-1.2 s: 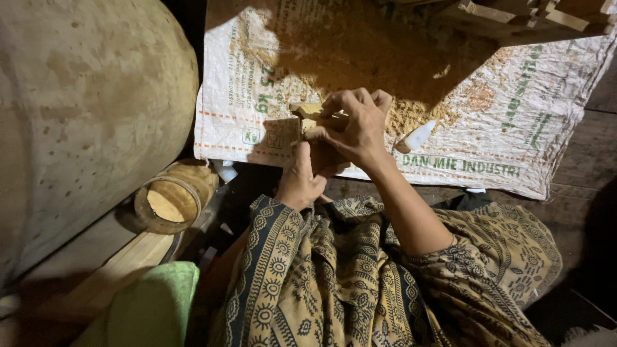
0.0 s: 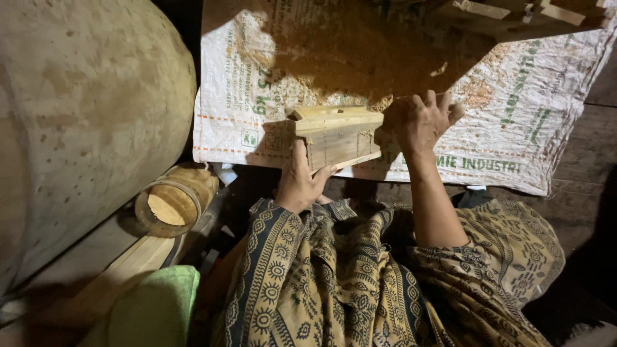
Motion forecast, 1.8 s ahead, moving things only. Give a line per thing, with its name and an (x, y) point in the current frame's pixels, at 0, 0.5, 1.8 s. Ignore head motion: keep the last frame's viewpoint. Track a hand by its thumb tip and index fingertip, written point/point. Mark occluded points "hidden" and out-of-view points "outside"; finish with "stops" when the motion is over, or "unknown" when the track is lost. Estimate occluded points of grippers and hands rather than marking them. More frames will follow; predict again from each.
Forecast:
left hand: (335, 167)/(310, 139) (327, 172)/(308, 138) (322, 170)/(312, 143)
right hand: (407, 103)/(409, 104) (304, 153)/(309, 128) (316, 160)/(311, 134)

